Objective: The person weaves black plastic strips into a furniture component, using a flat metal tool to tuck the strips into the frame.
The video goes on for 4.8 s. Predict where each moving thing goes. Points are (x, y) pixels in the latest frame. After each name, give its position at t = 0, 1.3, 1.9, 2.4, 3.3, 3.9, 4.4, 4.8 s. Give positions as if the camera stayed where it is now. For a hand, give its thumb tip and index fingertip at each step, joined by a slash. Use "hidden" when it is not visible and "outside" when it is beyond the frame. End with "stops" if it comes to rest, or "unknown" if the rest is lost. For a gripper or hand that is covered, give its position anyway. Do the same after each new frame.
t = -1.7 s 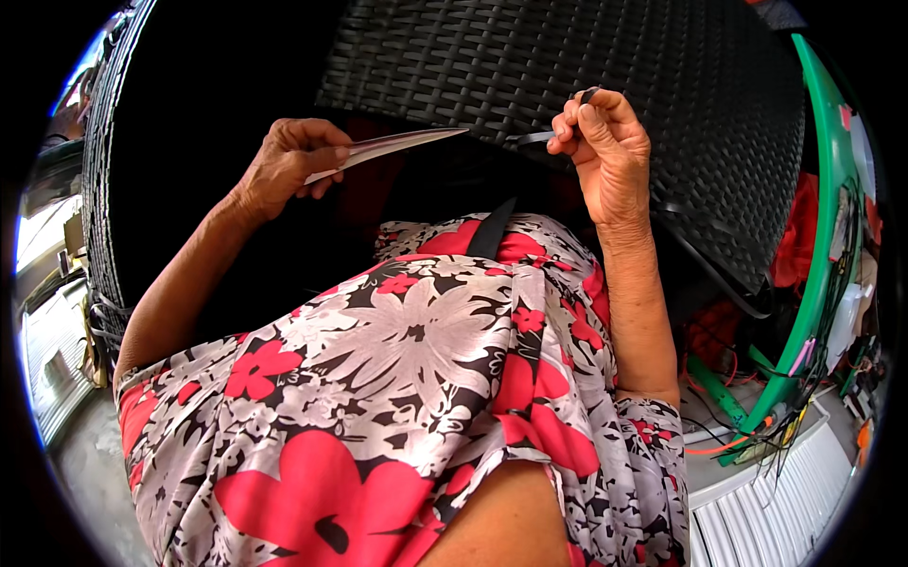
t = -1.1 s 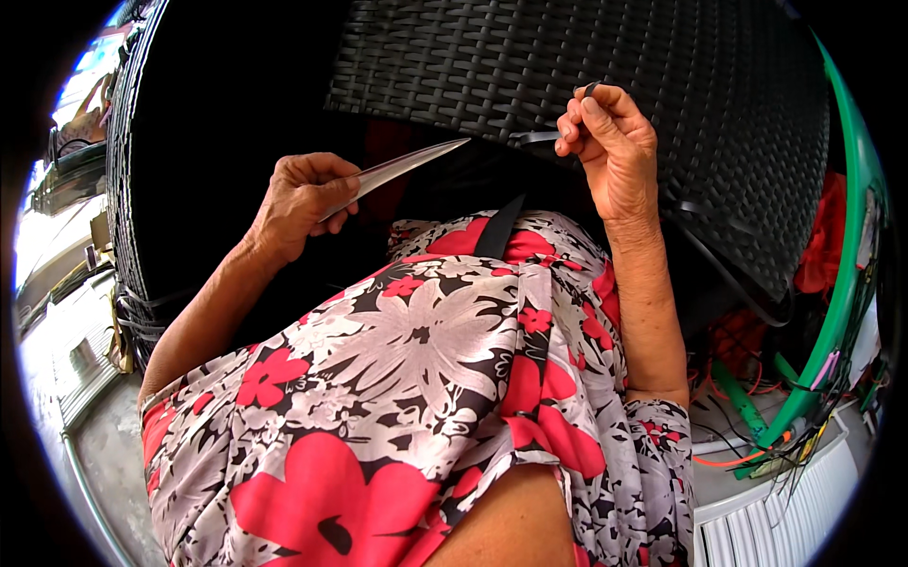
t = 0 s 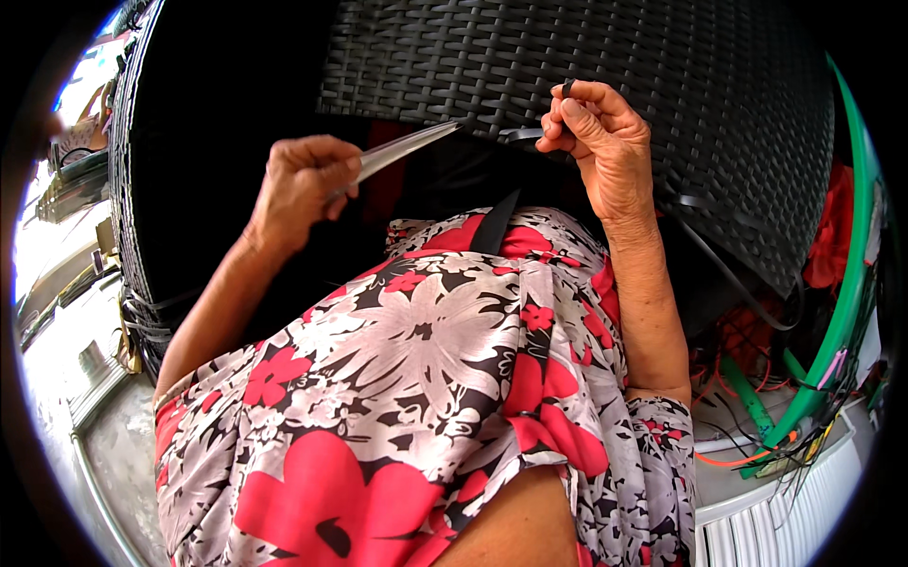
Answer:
flat pointed metal weaving tool: (380, 157) (373, 127) (363, 133) (357, 136) (350, 134) stops
long black plastic strip: (539, 133) (520, 133) (504, 123) (525, 132) (515, 129) (515, 130) (499, 127) (477, 121)
left hand: (360, 162)/(366, 167) (390, 118)/(391, 124) (388, 121)/(389, 126) (390, 124)/(393, 129) (382, 119)/(386, 124) stops
right hand: (568, 101)/(557, 89) (522, 130)/(525, 134) (496, 125)/(499, 112) (517, 142)/(528, 140) (506, 134)/(517, 133) (508, 131)/(513, 123) (494, 132)/(493, 120) (477, 128)/(469, 132)

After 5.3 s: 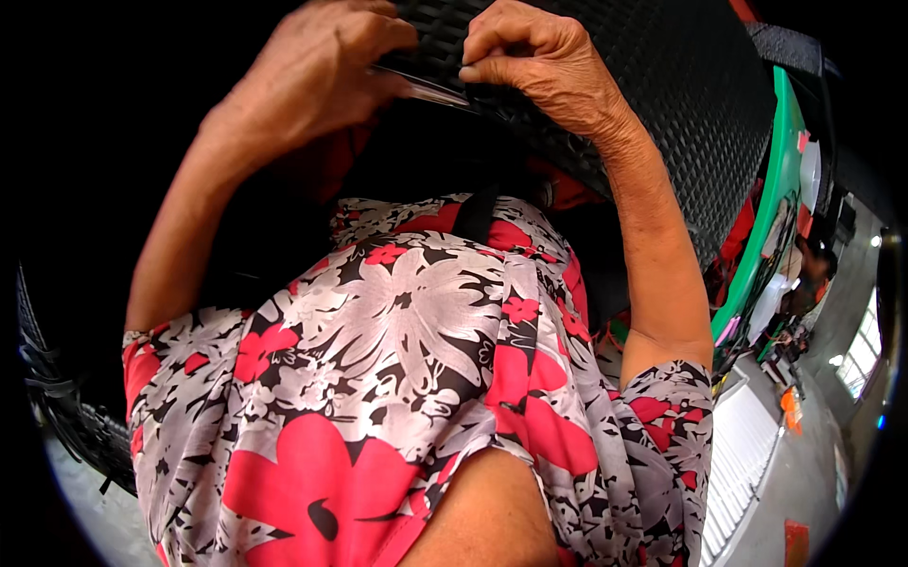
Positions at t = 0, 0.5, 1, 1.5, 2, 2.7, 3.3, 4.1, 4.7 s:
flat pointed metal weaving tool: (404, 86) (433, 149) (433, 149) (433, 149) (433, 149) (405, 150) (667, 292) (679, 267) (680, 267)
long black plastic strip: (465, 74) (472, 79) outside (478, 80) (292, 72) (407, 83) (418, 84) (429, 86) (315, 71)
left hand: (411, 70)/(411, 43) (454, 58)/(438, 65) unknown
right hand: (462, 73)/(461, 48) (649, 156)/(684, 129) unknown

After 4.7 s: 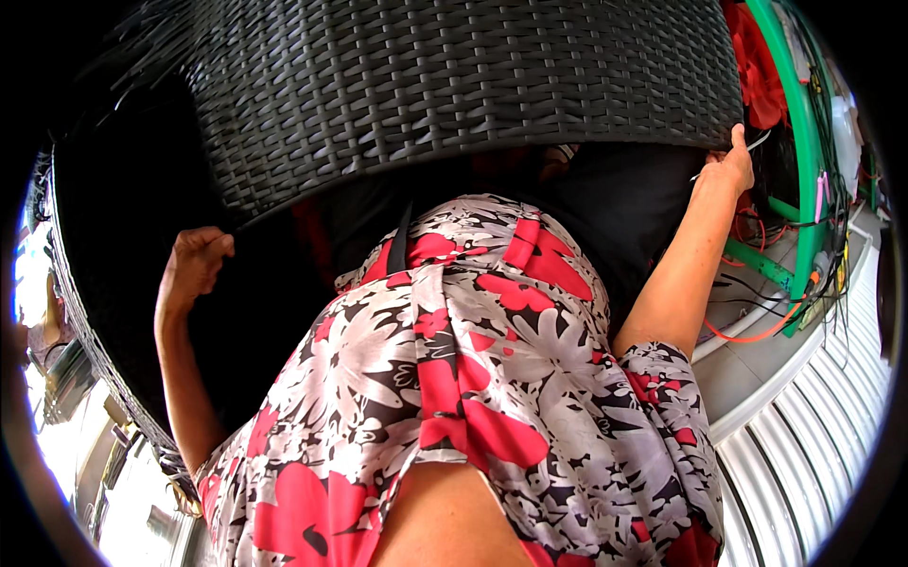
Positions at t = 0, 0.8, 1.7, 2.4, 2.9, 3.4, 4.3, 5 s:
flat pointed metal weaving tool: (735, 156) (730, 155) (728, 156) (733, 158) (728, 150) (724, 145) (721, 134) (738, 137)
long black plastic strip: (270, 213) (317, 187) (317, 187) (317, 187) (317, 187) (317, 187) hidden hidden
black woven furniture component: (461, 54) (461, 54) (461, 54) (461, 54) (461, 54) (461, 54) (436, 13) outside
left hand: (229, 235)/(224, 258) outside (503, 148)/(510, 61) outside (614, 90)/(620, 24) (191, 92)/(161, 110) (210, 101)/(217, 133) (419, 137)/(404, 139)
right hand: (735, 121)/(731, 132) (732, 122)/(727, 130) (732, 121)/(729, 128) (734, 125)/(727, 131) (730, 120)/(728, 125) (729, 116)/(726, 121) (722, 105)/(716, 107) (726, 118)/(713, 118)

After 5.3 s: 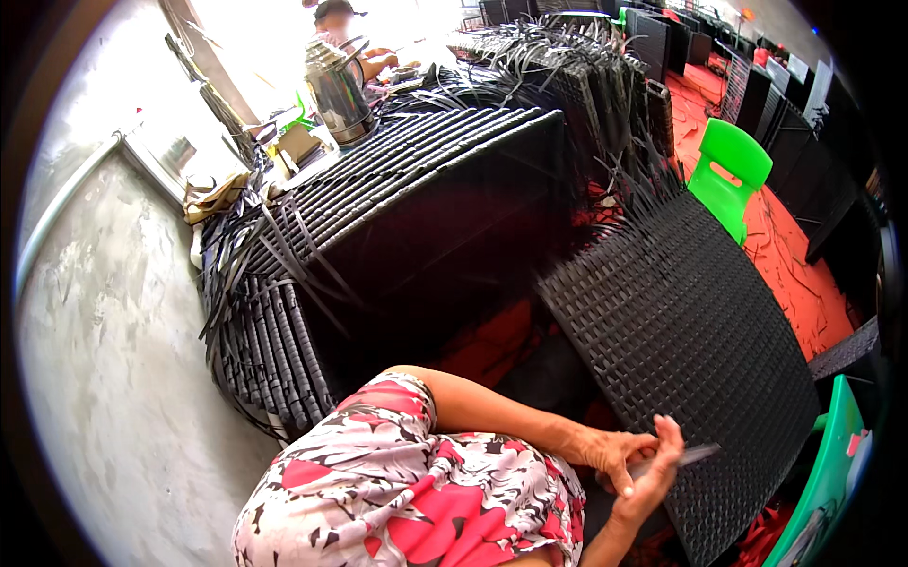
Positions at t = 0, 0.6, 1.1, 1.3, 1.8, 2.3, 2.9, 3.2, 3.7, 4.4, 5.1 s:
flat pointed metal weaving tool: (672, 461) (572, 360) (567, 362) (572, 365) (570, 359) (557, 342) (558, 349) (555, 347) (563, 345) (564, 344) (689, 295)
black woven furniture component: (688, 354) (688, 354) (670, 357) (667, 361) (666, 345) (676, 376) (693, 414) (682, 404) (696, 422) (705, 385) (736, 365)
left hand: (626, 503)/(662, 461) (595, 369)/(602, 378) (590, 341)/(612, 361) (579, 341)/(610, 359) (578, 340)/(614, 359) (580, 340)/(603, 353) (569, 322)/(588, 333) (565, 320)/(586, 331) (571, 321)/(590, 334) (570, 323)/(598, 342) (707, 280)/(726, 301)
right hand: (675, 455)/(668, 423) (667, 369)/(691, 330) (650, 310)/(683, 286) (623, 303)/(660, 276) (606, 288)/(633, 261) (579, 309)/(620, 276) (676, 471)/(713, 464) (704, 458)/(738, 456) (712, 471)/(746, 478) (708, 531)/(725, 545) (789, 527)/(788, 530)

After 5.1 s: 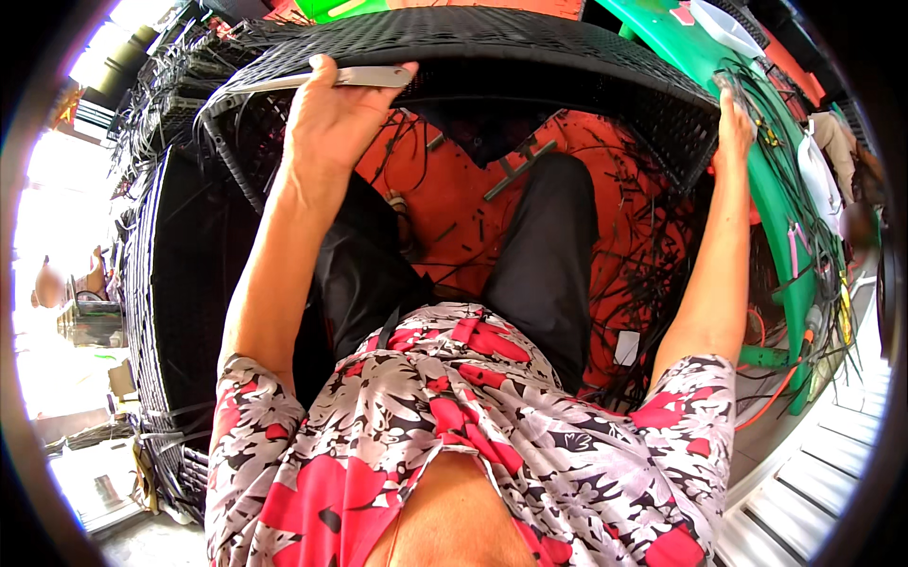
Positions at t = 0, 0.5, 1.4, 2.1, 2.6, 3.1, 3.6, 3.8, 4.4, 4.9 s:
flat pointed metal weaving tool: (324, 79) (426, 172) (502, 201) (528, 279) (520, 307) (541, 301) (509, 243) (474, 213) (495, 228) (383, 224)
long black plastic strip: hidden (349, 204) (418, 257) (438, 318) (456, 316) (425, 288) (418, 262) (407, 225) (439, 200) (438, 221)
black woven furniture component: (461, 57) (442, 98) (464, 120) (486, 143) (472, 138) (440, 120) (453, 109) (447, 104) (475, 111) (475, 111)
left hand: (315, 54)/(362, 39) (428, 142)/(468, 151) (511, 204)/(545, 234) (507, 296)/(519, 279) (494, 296)/(508, 267) (510, 314)/(515, 276) (486, 229)/(523, 252) (489, 212)/(492, 239) (501, 250)/(505, 265) (397, 219)/(406, 202)
right hand: (718, 89)/(721, 96) (683, 126)/(645, 117) (658, 160)/(637, 150) (672, 183)/(658, 178) (413, 14)/outside (367, 25)/(393, 15) (414, 67)/(420, 36) (504, 0)/(476, 11) (527, 211)/(526, 200) (466, 208)/(463, 193)

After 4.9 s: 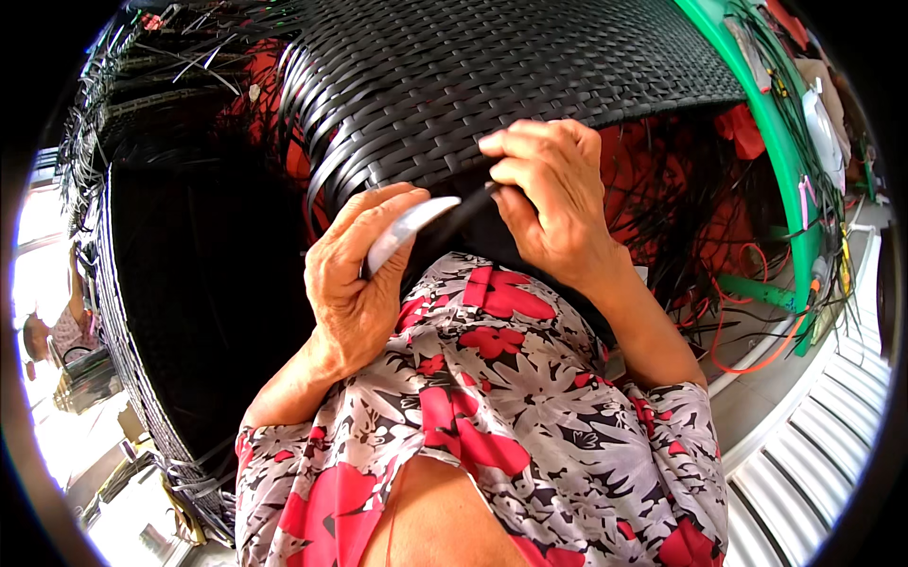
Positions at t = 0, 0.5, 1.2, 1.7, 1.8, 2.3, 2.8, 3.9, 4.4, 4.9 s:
flat pointed metal weaving tool: (397, 232) (391, 280) (481, 290) (477, 280) (468, 286) (437, 254) (364, 145) (433, 203) (425, 198) (437, 211)
long black plastic strip: (461, 213) (490, 288) (648, 200) (650, 201) (675, 192) (546, 296) (456, 202) (678, 52) (595, 42) (578, 36)
left hand: (415, 225)/(422, 198) (406, 313)/(410, 305) (446, 301)/(464, 287) (452, 290)/(454, 286) (450, 294)/(454, 286) (448, 293)/(440, 280) (376, 178)/(388, 196) (440, 206)/(418, 228) (435, 195)/(413, 219) (442, 207)/(409, 237)
right hand: (493, 194)/(489, 178) (551, 269)/(549, 239) (550, 287)/(541, 274) (527, 290)/(523, 289) (530, 287)/(522, 287) (548, 258)/(551, 255) (517, 175)/(518, 160) (539, 131)/(547, 121) (530, 126)/(531, 115) (532, 139)/(527, 117)

